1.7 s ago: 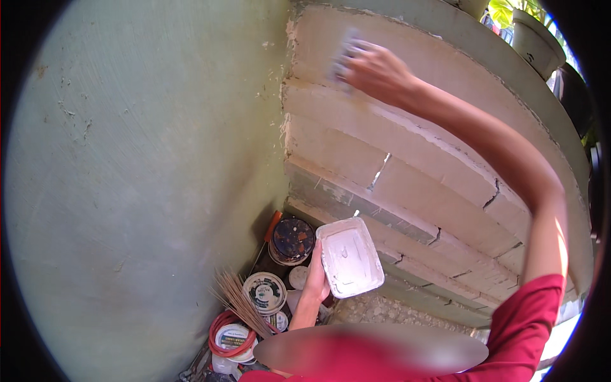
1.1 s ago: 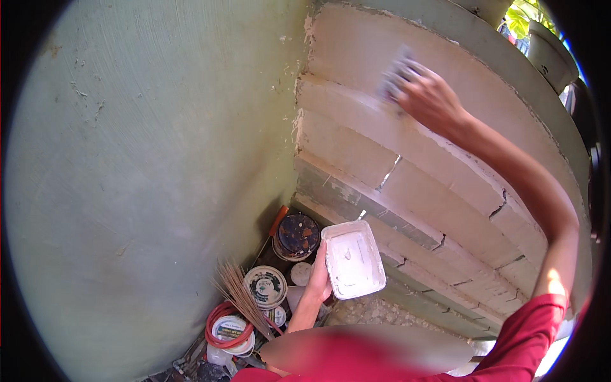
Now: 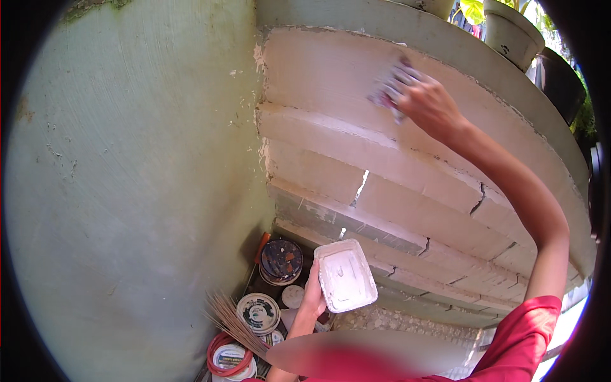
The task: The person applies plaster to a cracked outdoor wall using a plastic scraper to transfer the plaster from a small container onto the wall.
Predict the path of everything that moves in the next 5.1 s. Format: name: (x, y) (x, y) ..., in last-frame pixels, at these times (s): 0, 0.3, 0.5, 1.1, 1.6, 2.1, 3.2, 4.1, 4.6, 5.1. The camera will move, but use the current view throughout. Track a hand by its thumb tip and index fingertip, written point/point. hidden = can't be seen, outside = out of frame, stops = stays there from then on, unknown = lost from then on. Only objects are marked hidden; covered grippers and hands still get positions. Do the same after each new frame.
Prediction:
white rectangular plaster container: (346, 276) (346, 282) (344, 289) (350, 284) (357, 295) (370, 293) (387, 318) (382, 316) (386, 316) (406, 309)
plaster-covered red plastic scraper: (392, 88) (378, 91) (320, 71) (326, 77) (440, 135) (478, 101) (483, 148) (476, 103) (480, 117) (487, 120)
left hand: (315, 261)/(335, 256) (315, 269)/(334, 262) (314, 277)/(332, 270) (318, 270)/(336, 263) (329, 278)/(349, 273) (342, 276)/(361, 270) (364, 302)/(382, 295) (360, 301)/(376, 295) (365, 301)/(381, 294) (387, 294)/(400, 288)
right hand: (401, 95)/(405, 98) (388, 103)/(390, 102) (325, 90)/(334, 94) (338, 98)/(347, 103) (442, 150)/(449, 157) (477, 134)/(478, 128) (482, 162)/(482, 145) (471, 132)/(470, 130) (475, 135)/(472, 135) (481, 142)/(477, 138)

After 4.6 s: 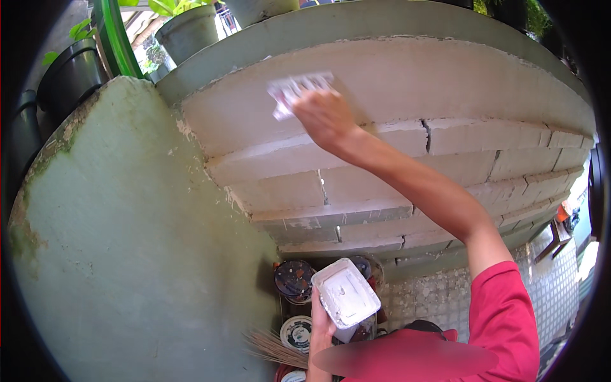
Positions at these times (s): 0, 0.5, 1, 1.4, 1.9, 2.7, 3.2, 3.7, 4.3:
white rectangular plaster container: (347, 293) (363, 280) (347, 296) (352, 298) (352, 282) (376, 309) (384, 268) (426, 258) (450, 247)
plaster-covered red plastic scraper: (300, 93) (320, 85) (327, 102) (356, 128) (376, 117) (411, 118) (417, 223) (438, 254) (454, 247)
left hand: (315, 287)/(333, 276) (332, 274)/(350, 264) (316, 290)/(334, 278) (322, 294)/(339, 282) (321, 279)/(340, 268) (343, 302)/(362, 289) (356, 266)/(371, 255) (406, 252)/(416, 245) (435, 239)/(442, 235)
right hand: (303, 111)/(304, 111) (324, 107)/(320, 106) (335, 119)/(335, 120) (358, 138)/(358, 136) (385, 130)/(385, 131) (426, 133)/(423, 132) (419, 230)/(417, 224) (445, 253)/(445, 247) (460, 246)/(459, 241)

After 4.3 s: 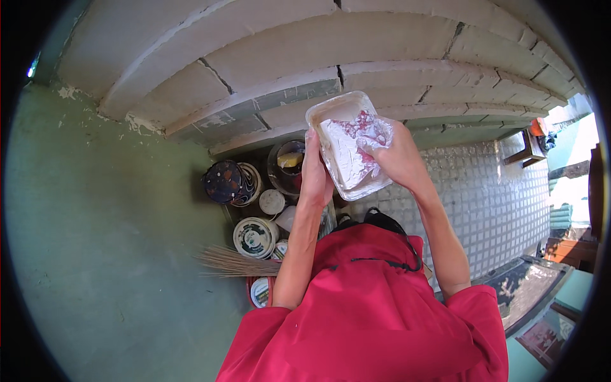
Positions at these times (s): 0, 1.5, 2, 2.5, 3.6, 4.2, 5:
white rectangular plaster container: (348, 145) (308, 131) (232, 161) hidden (217, 181) hidden hidden
plaster-covered red plastic scraper: (355, 146) hidden hidden hidden outside hidden hidden
left hand: (311, 132)/(333, 122) (252, 109)/(291, 100) (193, 146)/(225, 133) unknown

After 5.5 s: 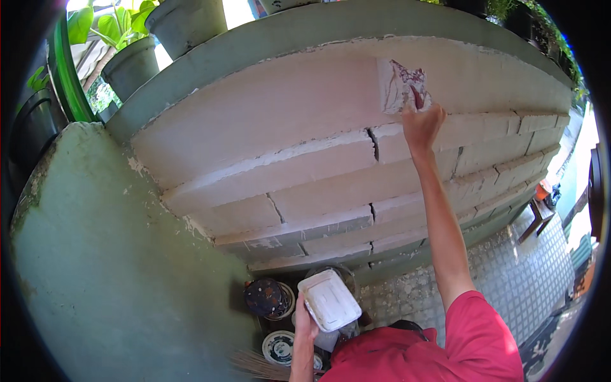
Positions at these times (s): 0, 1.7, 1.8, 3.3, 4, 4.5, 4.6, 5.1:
white rectangular plaster container: (329, 301) (417, 251) (425, 246) (420, 280) (349, 307) (345, 300) stops
plaster-covered red plastic scraper: (404, 88) (500, 77) (494, 67) (493, 77) (451, 87) (348, 106) (386, 102) (385, 142)
left hand: (301, 294)/(318, 286) (395, 243)/(403, 238) (405, 236)/(412, 232) (398, 278)/(404, 268) (319, 304)/(333, 293) (316, 296)/(330, 286) stops
right hand: (403, 104)/(417, 106) (505, 84)/(504, 74) (500, 81)/(496, 65) (494, 92)/(492, 89) (451, 99)/(453, 97) (357, 127)/(345, 101) (393, 120)/(381, 96) (403, 155)/(402, 154)

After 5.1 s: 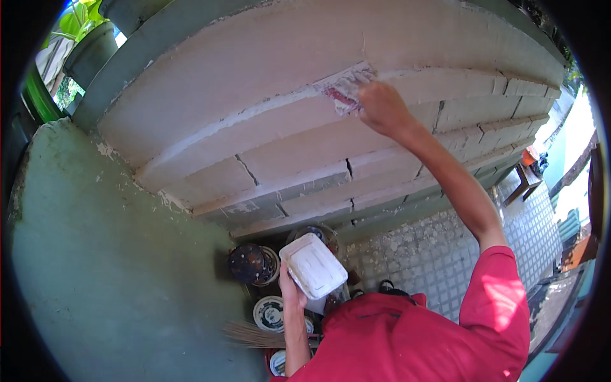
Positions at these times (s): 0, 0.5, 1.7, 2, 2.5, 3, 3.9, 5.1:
white rectangular plaster container: (313, 266) (308, 290) (319, 307) (321, 302) (341, 291) (349, 305) (343, 298) (322, 269)
plaster-covered red plastic scraper: (345, 89) (348, 112) (370, 120) (365, 64) (403, 70) (473, 81) (383, 84) (413, 43)
left hand: (283, 262)/(298, 252) (278, 287)/(292, 274) (288, 305)/(303, 292) (291, 300)/(306, 286) (309, 289)/(324, 275) (318, 302)/(333, 288) (311, 295)/(326, 281) (291, 268)/(304, 256)
right hand: (368, 103)/(367, 101) (370, 111)/(357, 106) (378, 108)/(369, 113) (371, 55)/(360, 61) (408, 64)/(402, 65) (469, 88)/(461, 92) (405, 106)/(398, 97) (392, 64)/(384, 53)

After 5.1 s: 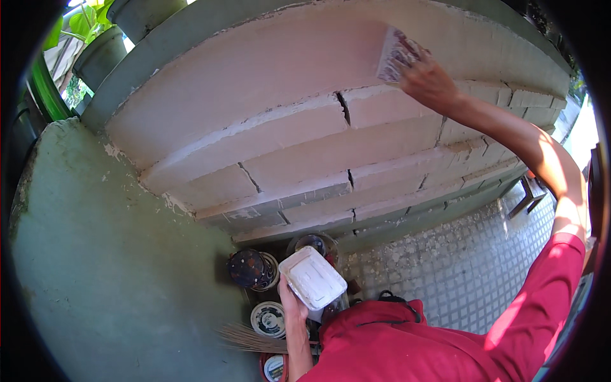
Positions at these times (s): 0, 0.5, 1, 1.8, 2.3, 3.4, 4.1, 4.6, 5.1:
white rectangular plaster container: (312, 278) (340, 268) (362, 253) (360, 274) (345, 271) (400, 272) (388, 280) (366, 253) (364, 277)
plaster-covered red plastic scraper: (399, 57) (373, 64) (412, 61) (315, 75) (443, 47) (487, 73) (452, 86) (428, 78) (449, 101)
left hand: (283, 275)/(296, 264) (311, 265)/(323, 253) (334, 251)/(346, 240) (327, 270)/(343, 257) (313, 268)/(328, 255) (373, 269)/(384, 256) (361, 276)/(373, 265) (340, 247)/(353, 238) (335, 273)/(348, 261)
right hand: (379, 79)/(370, 69) (391, 88)/(383, 75) (425, 81)/(417, 73) (333, 99)/(327, 89) (450, 71)/(447, 65) (491, 92)/(488, 84) (462, 115)/(450, 92) (430, 102)/(426, 96) (464, 109)/(459, 107)

